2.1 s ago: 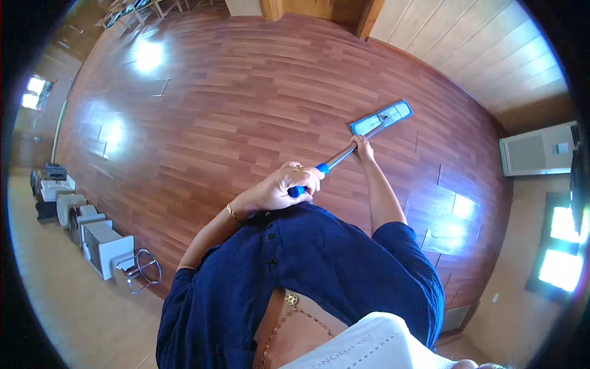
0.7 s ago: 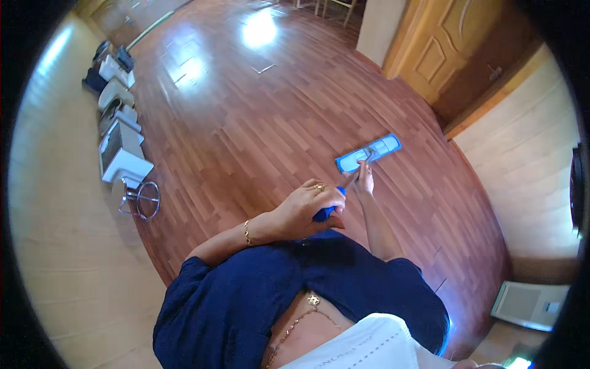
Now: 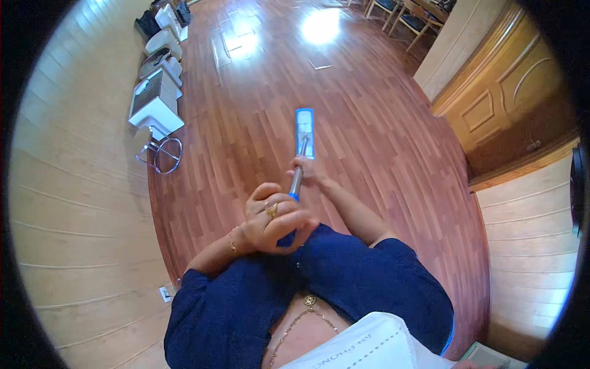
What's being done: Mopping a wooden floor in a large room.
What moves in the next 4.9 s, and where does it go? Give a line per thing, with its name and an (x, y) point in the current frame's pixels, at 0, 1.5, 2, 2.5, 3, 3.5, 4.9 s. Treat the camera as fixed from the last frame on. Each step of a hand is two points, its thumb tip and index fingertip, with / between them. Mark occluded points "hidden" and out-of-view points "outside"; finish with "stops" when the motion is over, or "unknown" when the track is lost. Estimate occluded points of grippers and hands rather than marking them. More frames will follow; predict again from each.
blue flat mop with metal handle: (300, 167) (358, 192) (369, 148) (336, 103) (298, 91) (262, 108) (324, 189)
left hand: (313, 221)/(309, 216) (314, 181)/(314, 177) (334, 121)/(331, 119) (322, 107)/(314, 103) (310, 102)/(305, 99) (255, 135)/(244, 133) (246, 173)/(246, 167)
right hand: (287, 171)/(293, 169) (358, 200)/(363, 200) (363, 162)/(368, 165) (331, 119)/(336, 119) (297, 107)/(293, 106) (259, 135)/(258, 130) (321, 191)/(327, 196)

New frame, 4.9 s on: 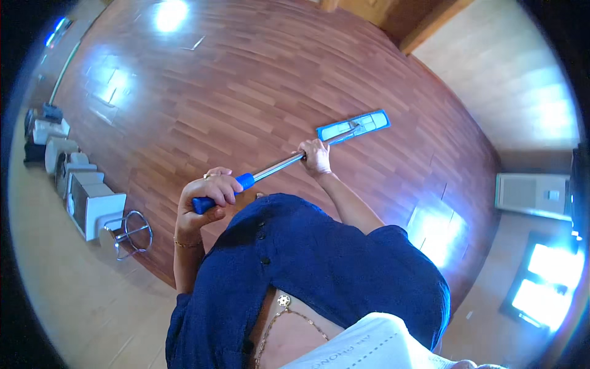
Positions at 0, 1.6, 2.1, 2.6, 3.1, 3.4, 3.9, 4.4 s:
blue flat mop with metal handle: (303, 155) (323, 258) (344, 234) (301, 210) (209, 172) (192, 179) (184, 216) (209, 235)
left hand: (228, 217)/(221, 208) outside/(369, 368) (368, 236)/(364, 224) (324, 204)/(321, 196) (234, 160)/(233, 155) (211, 166)/(208, 162) (209, 203)/(205, 199) (234, 218)/(230, 217)
right hand: (294, 153)/(301, 153) (301, 233)/(295, 217) (435, 325)/(449, 290) (401, 317)/(406, 301) (250, 248)/(252, 240) (235, 242)/(236, 237) (248, 271)/(245, 261) (284, 333)/(273, 323)

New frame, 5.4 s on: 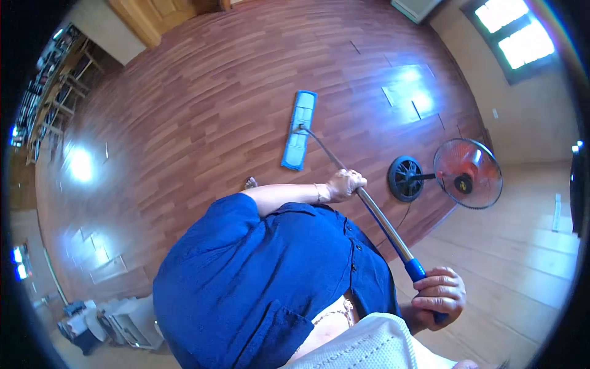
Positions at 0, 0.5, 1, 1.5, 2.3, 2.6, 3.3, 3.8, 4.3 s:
blue flat mop with metal handle: (358, 188) (393, 230) (350, 233) (249, 270) (218, 329) (232, 335) (244, 298) (280, 271) (224, 272)
left hand: (357, 191)/(359, 189) (388, 229)/(391, 227) (359, 225)/(358, 219) (269, 241)/(265, 240) (236, 294)/(232, 296) (242, 302)/(240, 304) (259, 259)/(254, 261) (301, 229)/(294, 228) (244, 231)/(238, 231)
right hand: (414, 310)/(415, 301) (419, 346)/(429, 335) (440, 337)/(447, 328) (378, 358)/(371, 336) (226, 365)/(220, 347) (233, 362)/(232, 348) (348, 359)/(334, 350) (391, 368)/(382, 365) (322, 352)/(312, 335)

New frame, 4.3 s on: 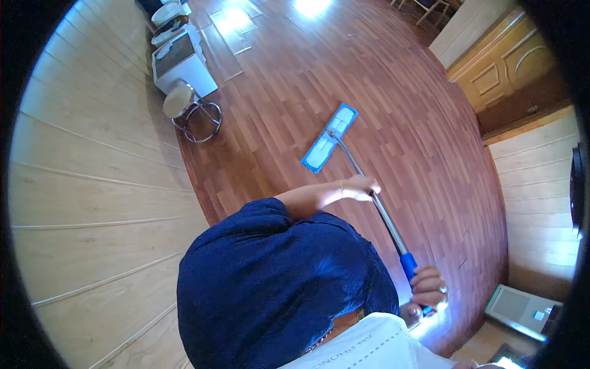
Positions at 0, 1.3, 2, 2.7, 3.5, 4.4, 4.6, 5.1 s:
blue flat mop with metal handle: (372, 193) (291, 204) (300, 173) (267, 129) (379, 183) (323, 90) (307, 74) (332, 63)
left hand: (370, 200)/(370, 195) (304, 196)/(295, 198) (316, 172)/(306, 175) (273, 140)/(276, 133) (375, 198)/(371, 193) (333, 109)/(324, 108) (315, 90)/(307, 90) (337, 81)/(329, 78)
right hand: (403, 316)/(413, 300) (398, 264)/(385, 252) (368, 262)/(370, 256) (287, 182)/(291, 180) (426, 278)/(431, 265) (350, 115)/(356, 115) (325, 99)/(330, 96) (348, 80)/(353, 75)

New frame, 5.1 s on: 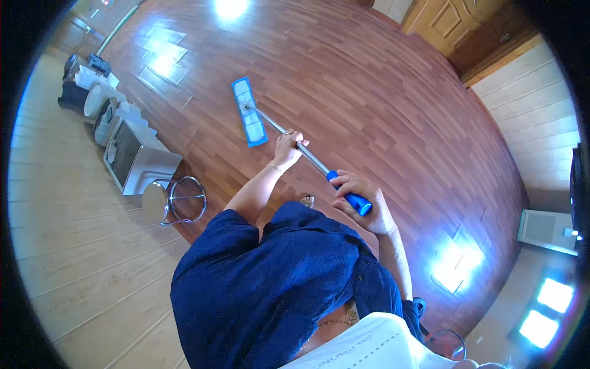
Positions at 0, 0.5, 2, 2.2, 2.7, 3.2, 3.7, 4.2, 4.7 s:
blue flat mop with metal handle: (297, 144) (373, 164) (357, 157) (320, 138) (289, 160) (297, 250) (257, 240) (276, 227) (349, 190)
left hand: (308, 142)/(298, 144) (373, 169)/(366, 164) (364, 164)/(354, 159) (325, 139)/(322, 134) (310, 152)/(300, 150) (305, 236)/(305, 202) (264, 322)/(235, 320) (257, 325)/(242, 327) (285, 254)/(272, 250)
right hand: (335, 208)/(339, 197) (390, 246)/(399, 236) (387, 237)/(392, 229) (332, 209)/(335, 196) (335, 232)/(330, 222) (301, 329)/(294, 319) (260, 224)/(258, 215) (277, 204)/(279, 198) (329, 183)/(332, 182)

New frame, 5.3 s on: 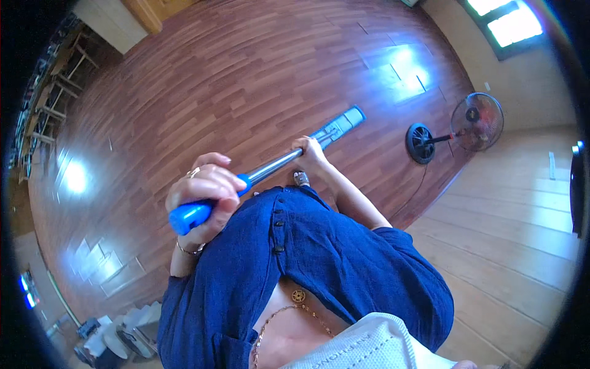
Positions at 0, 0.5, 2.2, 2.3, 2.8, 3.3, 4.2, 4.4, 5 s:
blue flat mop with metal handle: (299, 152) (351, 176) (303, 152) (300, 153) (267, 119) (292, 58) (330, 30) (311, 23) (263, 59)
left hand: (237, 201)/(225, 197) (324, 203)/(318, 191) (417, 203)/(424, 209) (413, 206)/(420, 209) (333, 206)/(335, 197) (289, 85)/(287, 74) (320, 24)/(318, 18) (314, 16)/(311, 11) (335, 16)/(333, 17)
right hand: (290, 154)/(297, 154) (334, 170)/(343, 178) (278, 174)/(278, 169) (275, 176)/(275, 170) (256, 146)/(256, 142) (283, 82)/(286, 77) (324, 47)/(324, 45) (308, 42)/(306, 39) (255, 99)/(255, 93)

